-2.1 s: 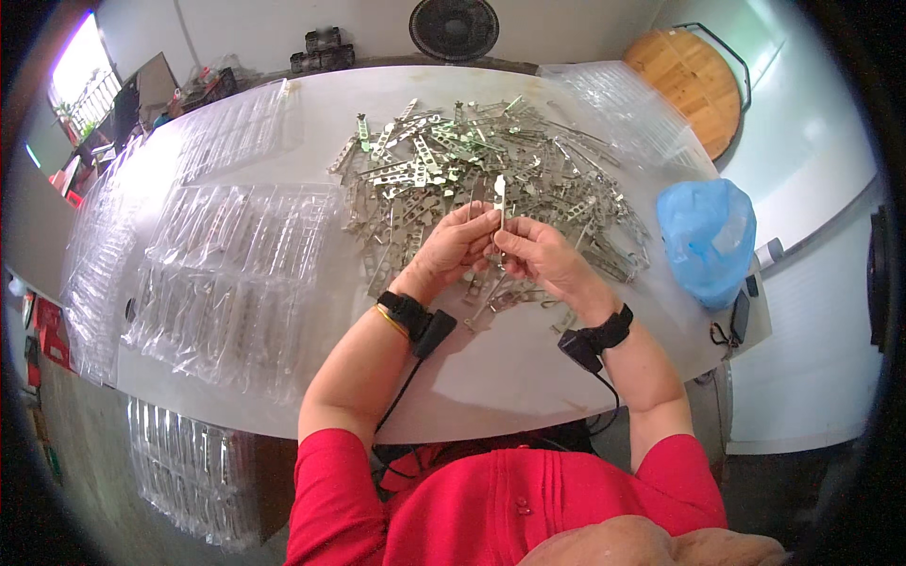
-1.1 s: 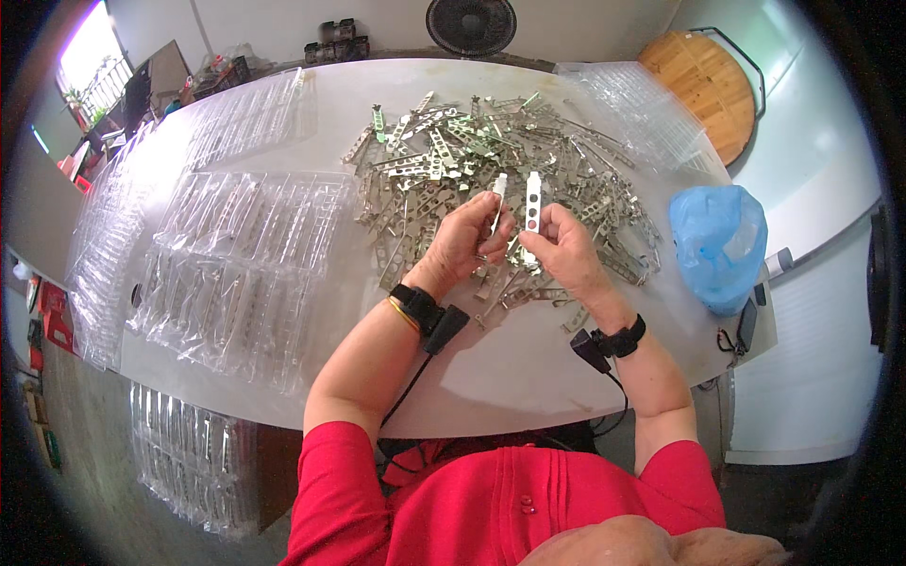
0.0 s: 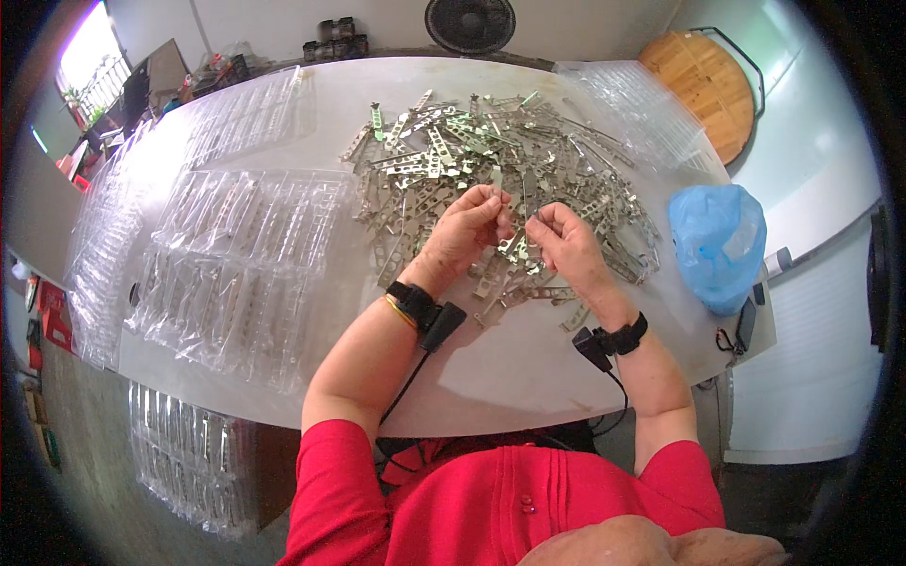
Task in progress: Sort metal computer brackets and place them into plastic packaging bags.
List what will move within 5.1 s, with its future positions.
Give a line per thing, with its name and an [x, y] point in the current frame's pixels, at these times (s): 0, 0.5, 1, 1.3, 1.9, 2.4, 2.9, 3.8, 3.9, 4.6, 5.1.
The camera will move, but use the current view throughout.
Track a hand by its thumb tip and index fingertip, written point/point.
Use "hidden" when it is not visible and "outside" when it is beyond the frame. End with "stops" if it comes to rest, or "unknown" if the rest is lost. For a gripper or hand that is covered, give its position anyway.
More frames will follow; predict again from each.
perforated metal bracket: [497, 207] [487, 220] [487, 222] [492, 217] [495, 222] [508, 221] stops
perforated metal bracket: [535, 216] [527, 218] [513, 224] [522, 226] [534, 223] [536, 218] [530, 222] [527, 225] [527, 225] [528, 227] [534, 221]
left hand: [498, 196]/[503, 198] [503, 201]/[512, 202] [513, 208]/[520, 216] [520, 209]/[526, 218] [503, 196]/[517, 208] [508, 200]/[519, 199] [507, 207]/[518, 204] [507, 211]/[513, 204] stops
right hand: [529, 223]/[534, 228] [535, 218]/[530, 226] [523, 231]/[521, 240] [527, 241]/[527, 247] [534, 240]/[539, 241] stops

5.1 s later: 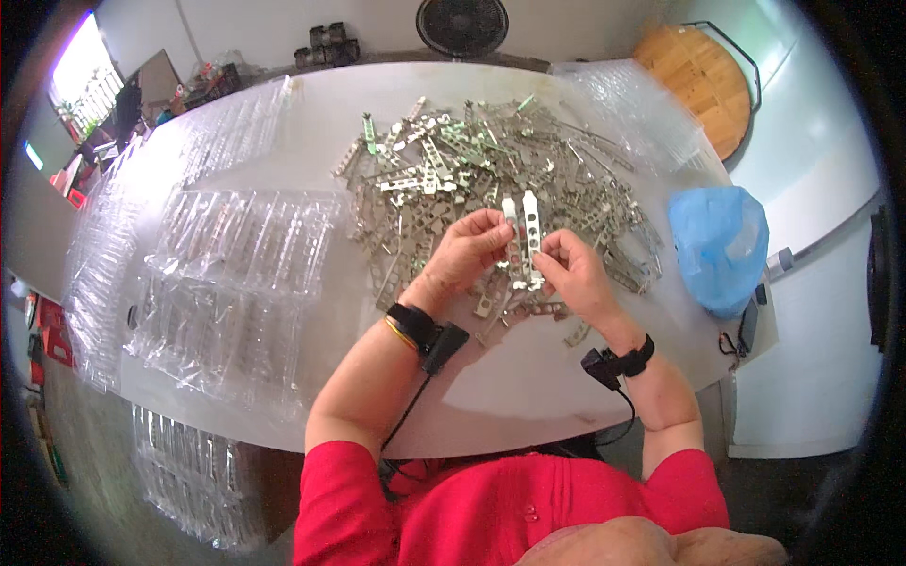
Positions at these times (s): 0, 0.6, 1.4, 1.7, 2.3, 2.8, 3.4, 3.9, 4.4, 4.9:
perforated metal bracket: [512, 242] [516, 264] [514, 268] [510, 237] [509, 238] [509, 250] [510, 244] [511, 241] [507, 244] [518, 252]
perforated metal bracket: [534, 239] [530, 261] [529, 268] [546, 218] [539, 226] [577, 191] [583, 219] [562, 215] [564, 239] [540, 247]
right hand: [534, 255]/[540, 258] [533, 260]/[537, 252] [524, 268]/[535, 271] [546, 238]/[553, 245] [552, 236]/[560, 231] [570, 211]/[571, 214] [562, 253]/[570, 245] [554, 243]/[559, 237] [561, 245]/[565, 250] [545, 265]/[552, 268]

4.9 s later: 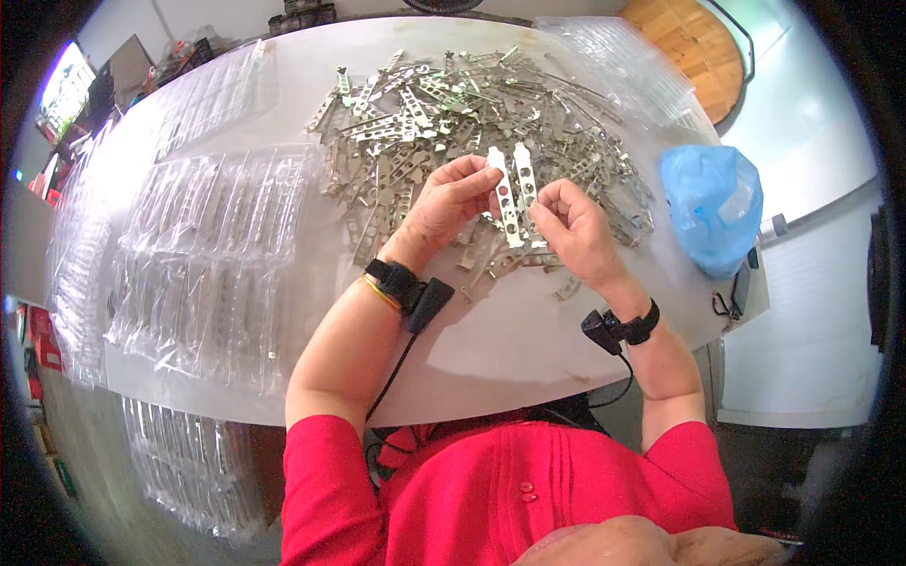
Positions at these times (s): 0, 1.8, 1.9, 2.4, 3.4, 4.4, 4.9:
perforated metal bracket: [504, 197] [506, 196] [506, 199] [508, 202] [512, 219] [501, 203] [505, 209]
perforated metal bracket: [528, 191] [529, 197] [524, 200] [522, 202] [526, 219] [530, 203] [524, 205]
left hand: [492, 168]/[499, 170] [498, 179]/[493, 175] [499, 179]/[492, 174] [503, 182]/[493, 176] [505, 190]/[509, 191] [502, 186]/[496, 154] [504, 186]/[496, 163]

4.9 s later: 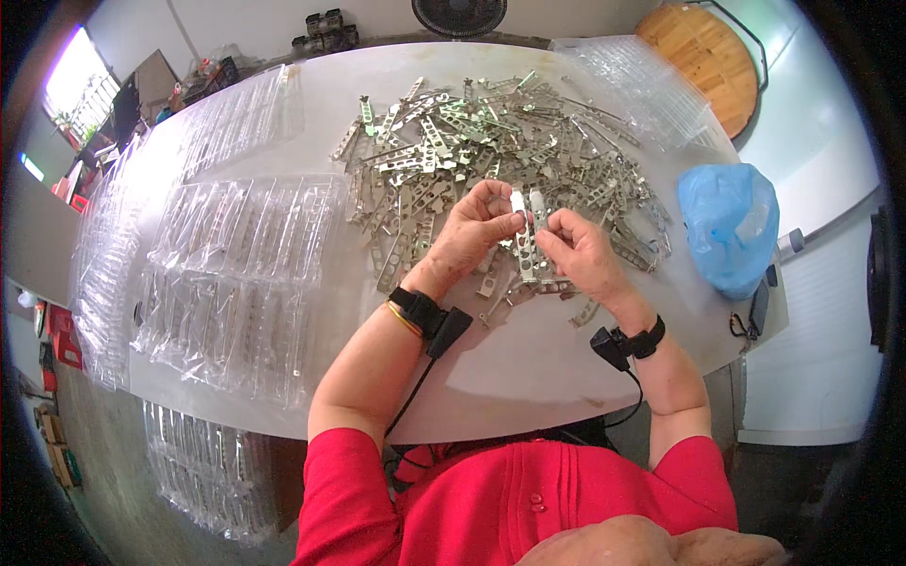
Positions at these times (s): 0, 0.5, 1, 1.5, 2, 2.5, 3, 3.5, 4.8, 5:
perforated metal bracket: [522, 238] [522, 235] [522, 234] [520, 240] [524, 238] [528, 241] [517, 218] [519, 233] [550, 228] [560, 214]
perforated metal bracket: [541, 233] [538, 236] [539, 234] [536, 249] [531, 242] [534, 247] [549, 215] [522, 234] [554, 229] [564, 215]
left hand: [521, 216]/[514, 192] [518, 217]/[517, 201] [517, 217]/[509, 205] [514, 215]/[509, 213] [511, 208]/[517, 210] [516, 216]/[533, 216] [515, 203]/[519, 203] [517, 213]/[519, 212] [545, 229]/[538, 215] [542, 232]/[534, 221]
right hand: [539, 234]/[548, 243] [536, 237]/[545, 244] [541, 234]/[554, 242] [532, 245]/[538, 252] [531, 242]/[536, 252] [530, 240]/[533, 250] [556, 215]/[557, 226] [536, 236]/[538, 246] [569, 229]/[569, 226] [589, 221]/[587, 222]

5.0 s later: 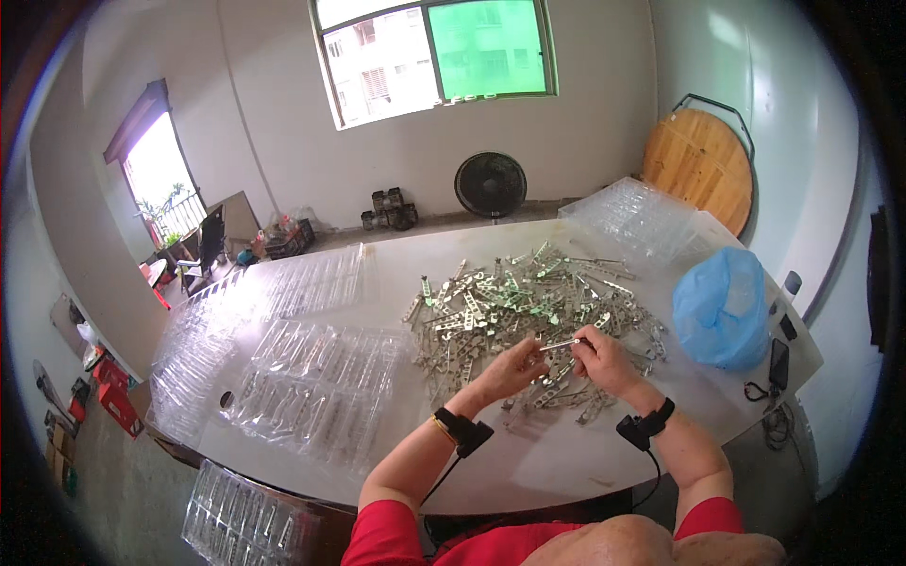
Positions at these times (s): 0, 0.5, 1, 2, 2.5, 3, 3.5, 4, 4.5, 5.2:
perforated metal bracket: [556, 345] [554, 360] [555, 369] [548, 353] [553, 340] [546, 341] [562, 319] stops
perforated metal bracket: [559, 345] [555, 359] [556, 368] [549, 353] [554, 339] [546, 341] [562, 319] stops
left hand: [546, 360]/[541, 355] [539, 366]/[533, 369] [540, 372]/[535, 379] [538, 355]/[538, 353] [536, 355]/[530, 334] [532, 355]/[529, 338] [601, 401]/[605, 398] [638, 408]/[636, 397] [638, 408]/[639, 395] [633, 403]/[637, 395]
right hand: [575, 344]/[576, 346] [573, 357]/[569, 353] [577, 361]/[567, 363] [568, 341]/[569, 349] [574, 336]/[573, 336] [568, 339]/[570, 338] [579, 322]/[582, 322] stops

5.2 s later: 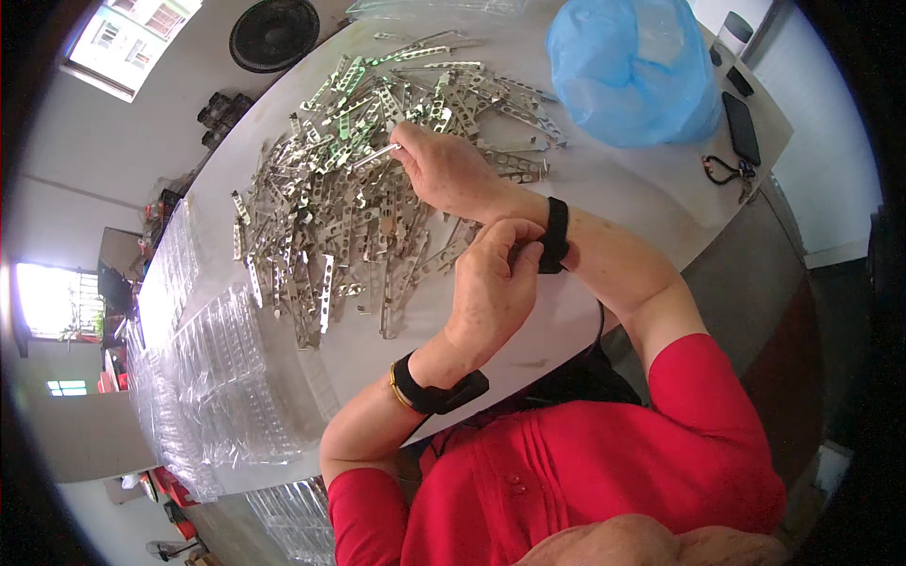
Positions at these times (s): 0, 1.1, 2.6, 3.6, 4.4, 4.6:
perforated metal bracket: [372, 157] [376, 152] [364, 133] [350, 143] [274, 270] [271, 266]
perforated metal bracket: [372, 157] [376, 152] [364, 133] [351, 145] [274, 270] [271, 266]
left hand: [533, 245]/[535, 230] [534, 240]/[531, 224] [544, 271]/[511, 228] [552, 284]/[512, 231] [505, 316]/[510, 272] [510, 316]/[513, 278]
right hand: [394, 152]/[403, 143] [396, 145]/[405, 138] [397, 132]/[399, 138] [386, 143]/[387, 136] [306, 263]/[286, 250] [300, 258]/[281, 245]

